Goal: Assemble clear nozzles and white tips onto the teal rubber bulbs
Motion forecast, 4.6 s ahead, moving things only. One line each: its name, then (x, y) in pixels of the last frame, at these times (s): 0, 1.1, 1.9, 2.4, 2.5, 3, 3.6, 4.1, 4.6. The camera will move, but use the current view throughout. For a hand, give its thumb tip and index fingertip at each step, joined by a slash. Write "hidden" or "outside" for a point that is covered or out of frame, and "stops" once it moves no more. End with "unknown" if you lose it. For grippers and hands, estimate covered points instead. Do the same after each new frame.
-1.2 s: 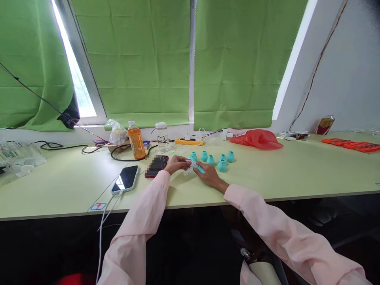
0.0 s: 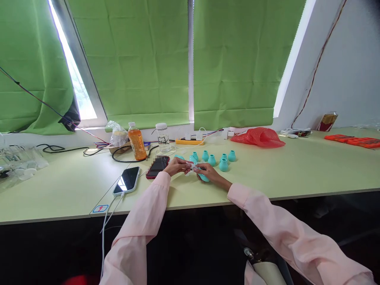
teal rubber bulb: (204, 176) (247, 157) stops
clear plastic nozzle: (195, 168) (250, 147) (247, 149) stops
small white tip: (192, 165) (252, 142) (250, 143) stops
clear plastic nozzle: hidden hidden hidden hidden (186, 169) (192, 173) (195, 164) stops
left hand: (191, 166)/(193, 168) (184, 169)/(188, 165) (178, 169)/(181, 169) (177, 169)/(182, 169) (178, 168)/(183, 167) (187, 169)/(190, 167) (189, 164)/(189, 161) (190, 165)/(191, 162) (192, 164)/(191, 162)
right hand: (194, 169)/(193, 173) (248, 148)/(249, 149) (237, 148)/(244, 141) (185, 179)/(183, 177) (186, 178)/(184, 175) (192, 175)/(189, 173) (192, 166)/(191, 163) (192, 166)/(192, 163) (192, 163)/(194, 159)

